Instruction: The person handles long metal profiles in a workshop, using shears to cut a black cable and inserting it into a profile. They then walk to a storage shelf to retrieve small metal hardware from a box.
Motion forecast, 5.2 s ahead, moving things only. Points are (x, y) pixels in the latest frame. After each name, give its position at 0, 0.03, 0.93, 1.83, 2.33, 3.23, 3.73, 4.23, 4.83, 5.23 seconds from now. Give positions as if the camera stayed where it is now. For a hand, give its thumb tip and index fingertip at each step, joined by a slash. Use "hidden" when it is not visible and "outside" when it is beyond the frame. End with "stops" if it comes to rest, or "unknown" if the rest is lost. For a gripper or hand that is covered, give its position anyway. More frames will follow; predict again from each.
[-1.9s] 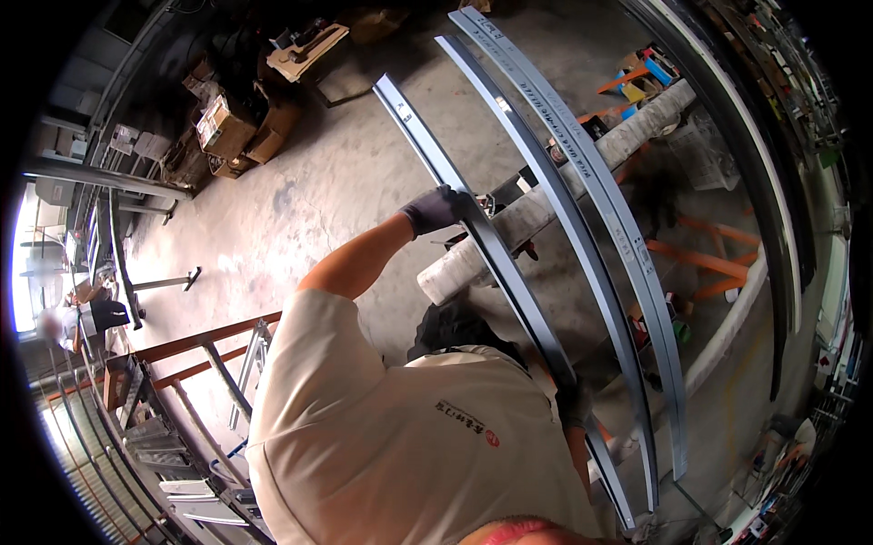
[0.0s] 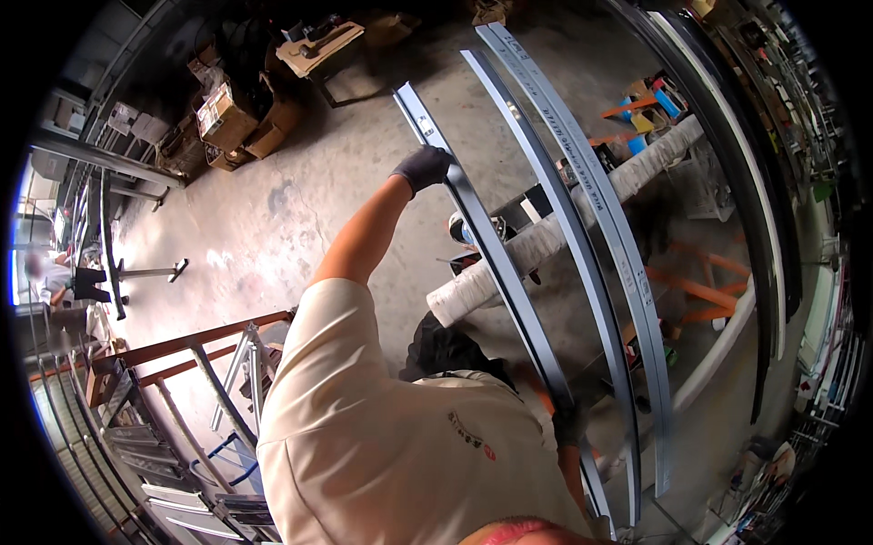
long grey metal profile: (513, 293) (513, 293) (510, 290) (532, 371) (522, 374) (549, 383) (490, 253) stops
left hand: (444, 175)/(452, 163) (446, 174)/(453, 164) (449, 174)/(458, 172) (523, 358)/(550, 343) (512, 347)/(540, 332) (517, 322)/(547, 318) (549, 415)/(574, 418) (535, 395)/(560, 387) (471, 343)/(485, 327) (469, 410)/(479, 429)
right hand: (563, 410)/(573, 397) (562, 411)/(573, 399) (560, 414)/(572, 400) (555, 412)/(569, 404) (562, 447)/(564, 449) (556, 427)/(559, 426) outside outside unknown

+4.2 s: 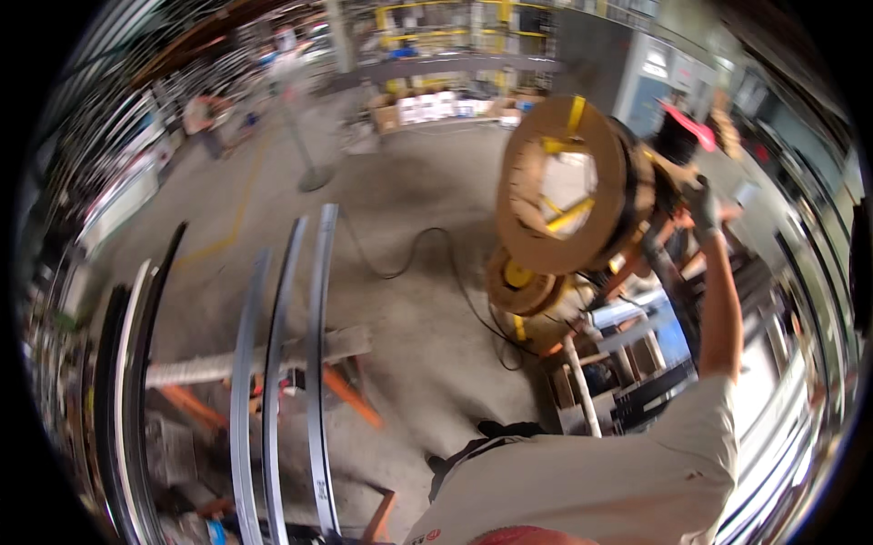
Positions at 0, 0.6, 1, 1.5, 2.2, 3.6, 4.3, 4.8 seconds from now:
red-handled shears: (679, 147) (678, 57) outside outside outside outside outside outside
left hand: (343, 496)/(319, 496) outside outside outside outside unknown
right hand: (689, 183)/(677, 181) (672, 66)/(668, 49) outside outside outside outside outside outside

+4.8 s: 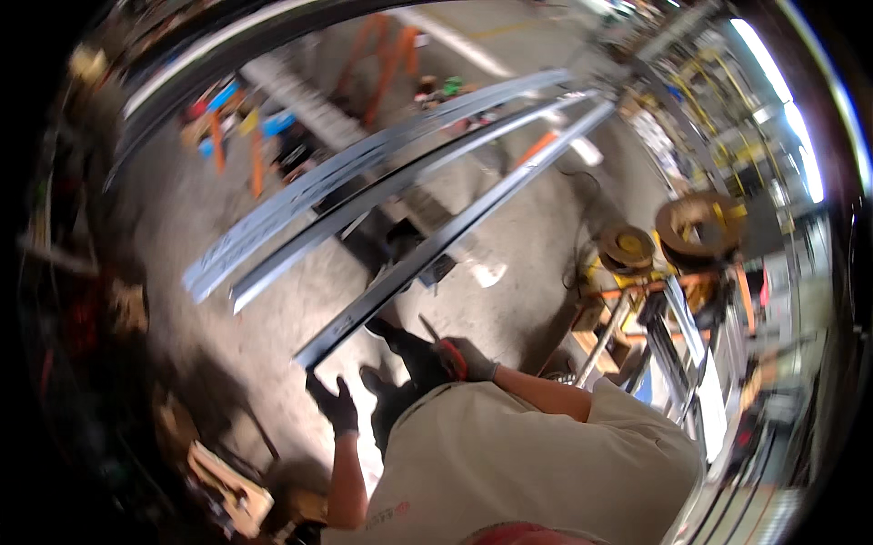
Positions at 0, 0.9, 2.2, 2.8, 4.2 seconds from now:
red-handled shears: (447, 350) (573, 282) (629, 208) (622, 162) (611, 142)
black rubber cable strip: (596, 184) (596, 184) (596, 184) (634, 140) (627, 120)
left hand: (339, 377)/(308, 371) (543, 263)/(540, 258) (622, 157)/(622, 157) (602, 116)/(598, 116) (608, 119)/(604, 120)
right hand: (431, 353)/(437, 357) (592, 269)/(583, 276) (642, 193)/(638, 195) (633, 144)/(632, 149) (621, 123)/(618, 128)

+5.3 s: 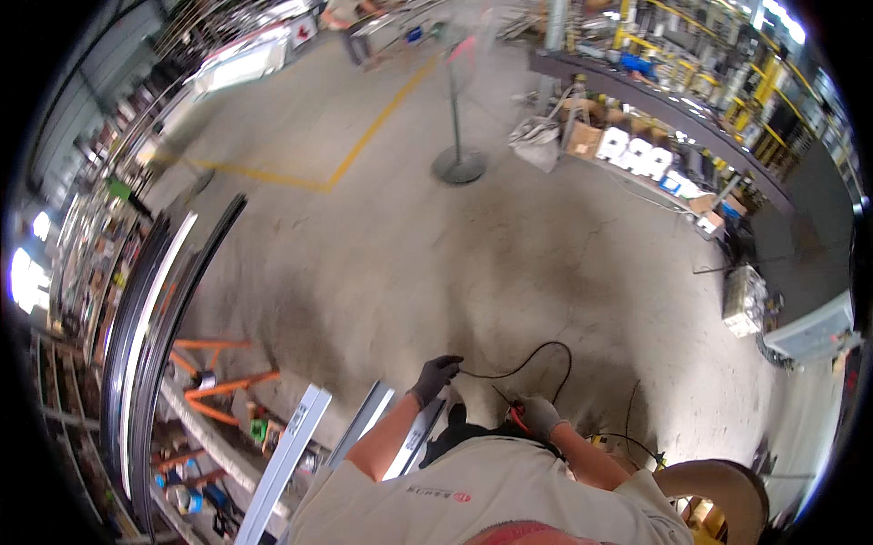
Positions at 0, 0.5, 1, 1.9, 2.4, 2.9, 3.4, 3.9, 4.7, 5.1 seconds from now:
red-handled shears: (516, 411) (570, 458) outside hidden hidden hidden hidden hidden hidden hidden
black rubber cable strip: (557, 343) (607, 370) (593, 416) (594, 517) (602, 534) outside outside outside outside outside
left hand: (457, 367)/(461, 362) (545, 412)/(551, 409) (567, 461)/(568, 460) outside outside outside outside outside outside outside
right hand: (512, 412)/(518, 408) (574, 454)/(575, 454) outside unknown

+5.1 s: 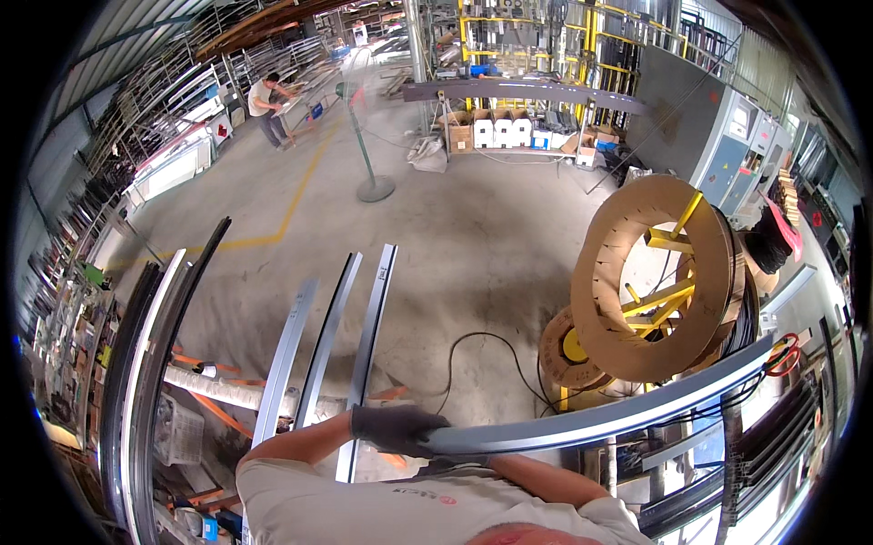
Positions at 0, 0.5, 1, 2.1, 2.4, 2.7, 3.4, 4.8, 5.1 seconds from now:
black rubber cable strip: (471, 335) (491, 422) (597, 391) (630, 422) (634, 425) (628, 421) (629, 424) (621, 408) (618, 399)
shorter pale grey metal profile: (600, 421) (527, 196) (532, 229) (636, 304) (621, 299) (620, 300) (626, 307) (621, 305) (629, 283)
left hand: (433, 455)/(449, 435) (478, 355)/(482, 326) (557, 304)/(527, 250) (616, 350)/(622, 300) (602, 340)/(600, 289) (600, 340)/(597, 291) (612, 351)/(613, 299) (617, 355)/(608, 302) (638, 365)/(610, 293)
right hand: (438, 435)/(433, 424) (535, 403)/(528, 393) (624, 423)/(631, 399) (636, 448)/(647, 435) (642, 448)/(650, 440) (637, 448)/(646, 436) (639, 448)/(649, 439) (625, 431)/(639, 422) (617, 418)/(629, 413)

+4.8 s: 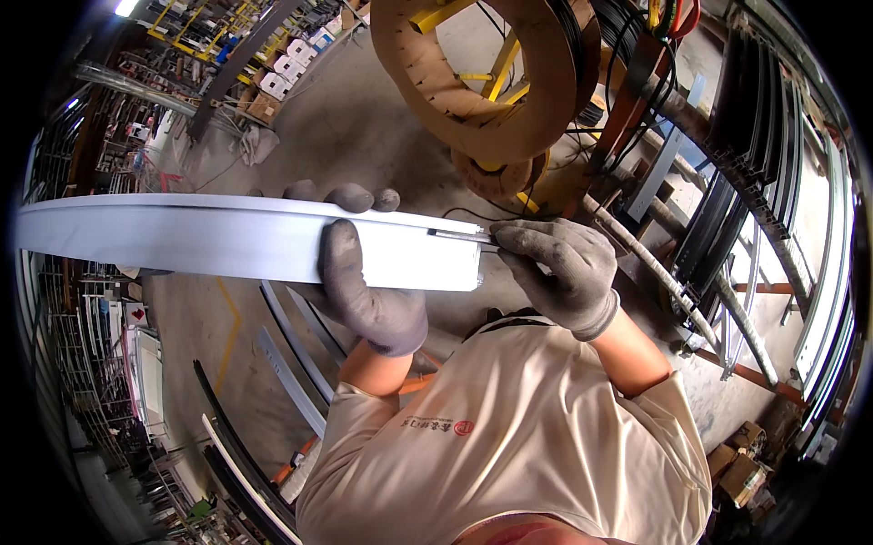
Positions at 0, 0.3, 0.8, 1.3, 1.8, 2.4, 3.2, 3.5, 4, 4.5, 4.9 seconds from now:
black rubber cable strip: (471, 237) (462, 229) (467, 243) (470, 300) (486, 253) (489, 170) (498, 180) (486, 175) (506, 236) (498, 283) (447, 258)
shorter pale grey metal profile: (211, 236) (197, 207) (236, 127) (229, 118) (444, 54) outside outside outside outside (322, 53) (299, 115)
left hand: (331, 234)/(278, 192) (354, 224)/(264, 188) (446, 285)/(344, 189) (403, 272)/(314, 209) (509, 259)/(481, 226) (509, 252)/(485, 231) (522, 248)/(504, 240) (515, 240)/(503, 234) (514, 245)/(500, 235) (492, 227)/(473, 210) (311, 145)/(330, 108)
right hand: (511, 252)/(508, 236) (487, 245)/(491, 231) (474, 241)/(482, 227) (413, 157)/(423, 137) unknown

